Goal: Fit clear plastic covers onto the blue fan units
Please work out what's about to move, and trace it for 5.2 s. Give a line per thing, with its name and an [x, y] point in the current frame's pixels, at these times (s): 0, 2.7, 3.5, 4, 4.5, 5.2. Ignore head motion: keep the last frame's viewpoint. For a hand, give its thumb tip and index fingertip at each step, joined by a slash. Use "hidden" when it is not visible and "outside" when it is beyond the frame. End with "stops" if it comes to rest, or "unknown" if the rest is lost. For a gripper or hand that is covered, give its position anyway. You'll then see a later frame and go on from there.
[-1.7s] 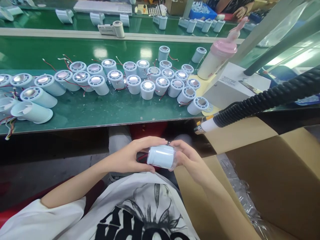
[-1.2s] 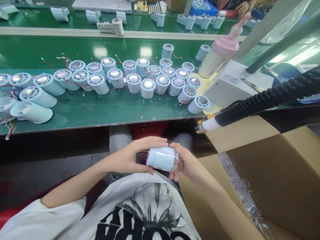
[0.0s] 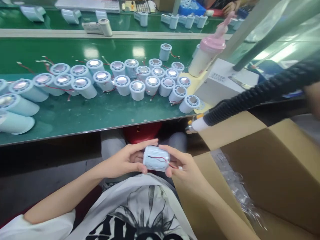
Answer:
light blue fan unit: [137, 90] [129, 135] [149, 152] [150, 154] [152, 159] [152, 159]
clear plastic cover: hidden [210, 165] [157, 155] [157, 154] [158, 159] [158, 159]
left hand: [150, 172]/[158, 141] [131, 120]/[135, 129] [151, 169]/[157, 142] [150, 170]/[155, 140] [147, 177]/[159, 144] [146, 176]/[158, 143]
right hand: [161, 169]/[157, 148] [199, 155]/[197, 141] [165, 143]/[168, 155] [160, 167]/[158, 152] [162, 169]/[161, 148] [163, 164]/[162, 148]

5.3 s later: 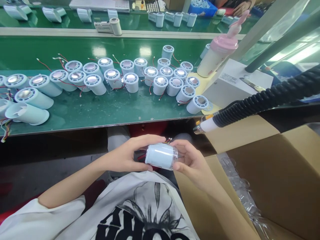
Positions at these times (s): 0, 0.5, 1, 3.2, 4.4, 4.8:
light blue fan unit: [95, 84] [95, 84] [95, 84] [95, 92] [154, 150] [157, 150]
left hand: [152, 171]/[166, 140] [152, 174]/[167, 143] [152, 175]/[168, 146] [101, 100]/[91, 90] [155, 165]/[161, 139] [155, 160]/[160, 136]
right hand: [171, 163]/[170, 147] [173, 157]/[171, 148] [174, 145]/[167, 155] unknown

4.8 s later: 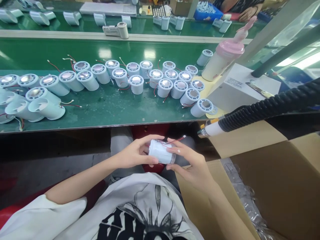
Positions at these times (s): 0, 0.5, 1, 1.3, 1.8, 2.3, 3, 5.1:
light blue fan unit: [161, 152] [161, 157] [192, 140] [199, 138] [188, 154] [183, 166] [180, 169] hidden
clear plastic cover: [166, 154] [166, 158] [192, 146] [193, 143] [181, 157] [179, 165] [178, 168] hidden
left hand: [158, 162]/[164, 138] [156, 174]/[168, 142] [183, 145]/[187, 125] [185, 143]/[192, 128] [167, 171]/[180, 141] [161, 181]/[181, 149] [161, 185]/[182, 151] unknown
right hand: [168, 163]/[166, 150] [169, 173]/[170, 150] [189, 153]/[194, 143] [189, 152]/[196, 140] [180, 172]/[186, 151] [184, 179]/[184, 156] [189, 158]/[181, 162] unknown

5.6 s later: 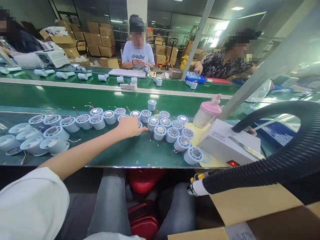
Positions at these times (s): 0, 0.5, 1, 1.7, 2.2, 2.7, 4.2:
light blue fan unit: [136, 127] [140, 164] [138, 220] [146, 207] [148, 209] [151, 212] [152, 226]
clear plastic cover: hidden outside [163, 202] [155, 214] [157, 217] [157, 219] [157, 232]
left hand: [148, 128]/[136, 125] [138, 156]/[144, 160] [149, 213]/[151, 215] [148, 234]/[155, 195] [144, 232]/[158, 201] [147, 235]/[158, 196] outside/[159, 208]

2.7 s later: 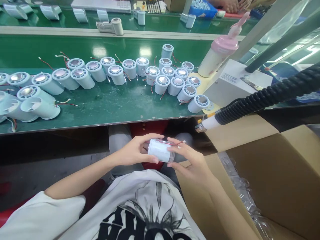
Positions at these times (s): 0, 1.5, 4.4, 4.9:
light blue fan unit: [159, 150] [162, 158] hidden hidden
clear plastic cover: [166, 153] [167, 159] hidden hidden
light blue fan unit: [162, 84] [162, 84] [157, 83] [153, 96]
left hand: [159, 162]/[164, 138] [153, 174]/[168, 143] [158, 81]/[147, 82] [160, 96]/[161, 89]
right hand: [170, 162]/[166, 149] [176, 150]/[170, 152] unknown

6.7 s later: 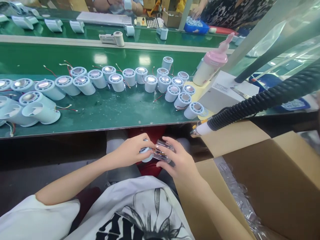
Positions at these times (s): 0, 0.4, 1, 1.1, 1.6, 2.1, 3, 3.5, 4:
light blue fan unit: [146, 154] [152, 150] [156, 153] [156, 154] [157, 159] [158, 160] [158, 162] [171, 145] [182, 139]
clear plastic cover: [162, 151] [161, 157] [162, 155] [162, 156] [162, 160] [163, 161] [164, 163] [175, 149] [185, 143]
left hand: [153, 151]/[156, 152] [157, 157]/[158, 140] [155, 161]/[160, 141] [155, 163]/[160, 141] [152, 176]/[163, 144] [152, 175]/[163, 145] [150, 178]/[165, 149] [167, 154]/[175, 127] [180, 146]/[189, 127]
right hand: [160, 160]/[156, 148] [162, 153]/[162, 159] [163, 166]/[161, 153] [163, 167]/[161, 153] [164, 175]/[166, 154] [168, 168]/[167, 150] [172, 147]/[163, 156] [179, 142]/[167, 146] [188, 138]/[178, 139]

